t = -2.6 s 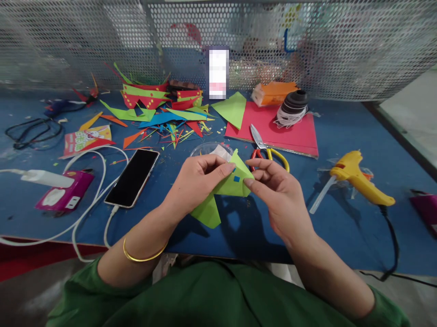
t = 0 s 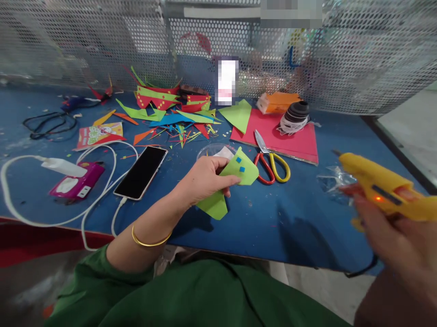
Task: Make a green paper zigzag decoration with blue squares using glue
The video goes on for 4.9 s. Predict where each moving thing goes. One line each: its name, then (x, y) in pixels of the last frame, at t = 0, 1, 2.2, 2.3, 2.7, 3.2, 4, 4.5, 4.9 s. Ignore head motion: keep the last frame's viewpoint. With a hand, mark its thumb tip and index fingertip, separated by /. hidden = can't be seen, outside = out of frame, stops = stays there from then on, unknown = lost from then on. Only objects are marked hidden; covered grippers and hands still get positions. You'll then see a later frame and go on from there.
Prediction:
yellow hot glue gun: hidden (285, 221) (285, 219) (285, 219) (286, 217) (285, 217) (283, 219) (282, 220) (324, 213)

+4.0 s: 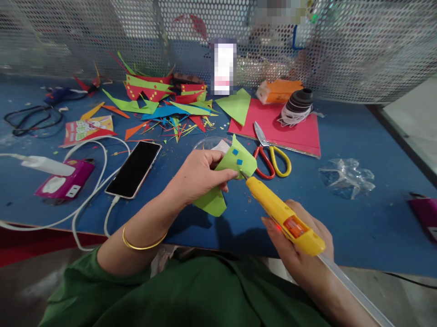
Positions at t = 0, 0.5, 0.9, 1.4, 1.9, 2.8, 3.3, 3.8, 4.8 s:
green paper cutout with blue squares: (227, 170) (226, 169) (226, 169) (224, 168) (192, 153) (186, 147) (187, 147) (189, 149) (241, 159)
yellow hot glue gun: (284, 218) (282, 219) (327, 211) (386, 167) (376, 170) (360, 174) stops
left hand: (239, 174)/(234, 178) (239, 173)/(233, 178) (239, 173)/(234, 178) (236, 173)/(231, 177) (204, 153)/(202, 151) (195, 143)/(195, 139) (196, 144)/(195, 140) (199, 147)/(200, 144) (247, 160)/(238, 141)
right hand: (264, 218)/(275, 225) (264, 221)/(274, 229) (295, 218)/(290, 209) (361, 172)/(373, 168) unknown

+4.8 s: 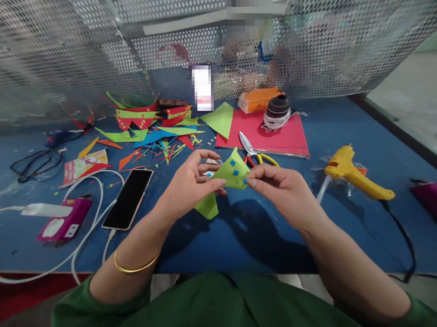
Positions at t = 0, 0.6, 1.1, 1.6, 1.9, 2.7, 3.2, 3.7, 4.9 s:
green paper cutout with blue squares: (224, 179) (219, 184) (223, 184) (223, 183) (223, 183) (220, 184) (221, 185) (221, 184) (212, 186)
small blue paper square: (245, 182) (236, 186) (234, 188) (233, 188) (235, 189) (239, 185) (235, 187) (234, 188) (228, 184)
left hand: (229, 180)/(219, 161) (231, 188)/(232, 188) (233, 189)/(231, 192) (233, 187)/(230, 191) (233, 188)/(231, 192) (233, 187)/(223, 168) (235, 189)/(232, 177) (235, 190)/(230, 180) (230, 185)/(224, 175)
right hand: (246, 180)/(246, 184) (244, 183)/(239, 186) (246, 180)/(241, 183) (250, 181)/(247, 184) (241, 186)/(240, 189) (245, 183)/(245, 187) (241, 185)/(240, 189) (240, 187)/(241, 191) (251, 173)/(253, 177)

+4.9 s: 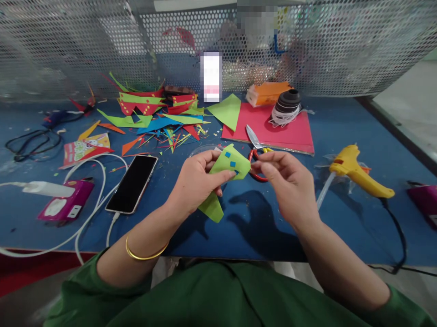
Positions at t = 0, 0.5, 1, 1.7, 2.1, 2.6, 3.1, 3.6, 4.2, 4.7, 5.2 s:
small blue paper square: (237, 173) hidden hidden (243, 180) (238, 175) stops
left hand: (240, 173)/(234, 163) (244, 179)/(239, 167) (244, 180)/(239, 167) (242, 178)/(239, 168) (241, 173)/(235, 165) (241, 173)/(234, 165) (244, 177)/(240, 172) (240, 174)/(236, 168) (241, 173)/(235, 168) (244, 179)/(241, 174) (240, 173)/(235, 168)
right hand: (262, 162)/(262, 166) (248, 175)/(255, 157) (249, 174)/(254, 159) (244, 181)/(251, 162) (258, 169)/(257, 158) (252, 167)/(260, 177) (242, 173)/(248, 190) (245, 176)/(246, 189) (260, 161)/(255, 168) (241, 172)/(253, 191) (247, 174)/(251, 190)

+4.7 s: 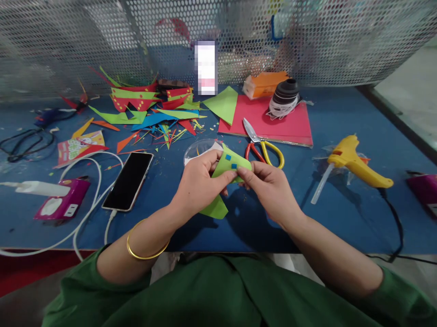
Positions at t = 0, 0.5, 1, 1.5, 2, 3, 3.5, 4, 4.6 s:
small blue paper square: (234, 169) (234, 170) (234, 168) (240, 168) (238, 166) (241, 173) (243, 177) (240, 172) hidden
left hand: (239, 173)/(236, 168) (235, 167)/(230, 162) (235, 167)/(230, 162) (238, 162)/(232, 163) (234, 169)/(233, 172) (236, 175)/(232, 188) (236, 174)/(226, 191) (233, 169)/(229, 180) (235, 176)/(226, 190)
right hand: (236, 166)/(248, 185) (242, 168)/(247, 184) (244, 161)/(244, 175) (241, 168)/(247, 177) (243, 169)/(244, 175) (241, 168)/(241, 170) (247, 168)/(248, 175) (280, 143)/(271, 156) (241, 167)/(239, 172)

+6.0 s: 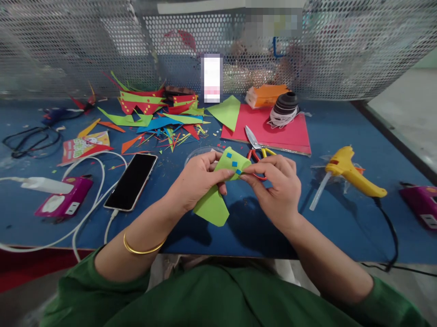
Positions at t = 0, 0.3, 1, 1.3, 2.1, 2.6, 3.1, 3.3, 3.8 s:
green paper cutout with blue squares: (221, 177) (221, 179) (220, 177) (212, 163) (210, 167) (208, 170) (187, 179) stops
small blue paper square: (238, 172) (240, 173) (236, 171) (227, 161) (224, 162) (224, 167) hidden hidden hidden
left hand: (240, 173)/(234, 166) (244, 175)/(236, 167) (235, 166)/(229, 171) (223, 151)/(212, 163) (223, 151)/(216, 159) (211, 152)/(213, 151) (247, 159)/(239, 166) (244, 154)/(239, 164) (233, 141)/(232, 151)
right hand: (243, 172)/(245, 172) (247, 171)/(248, 177) (282, 147)/(279, 162) (276, 148)/(268, 155) (288, 152)/(286, 160) (278, 150)/(268, 154) (276, 152)/(267, 156) (273, 152)/(263, 155) (265, 155)/(257, 156)

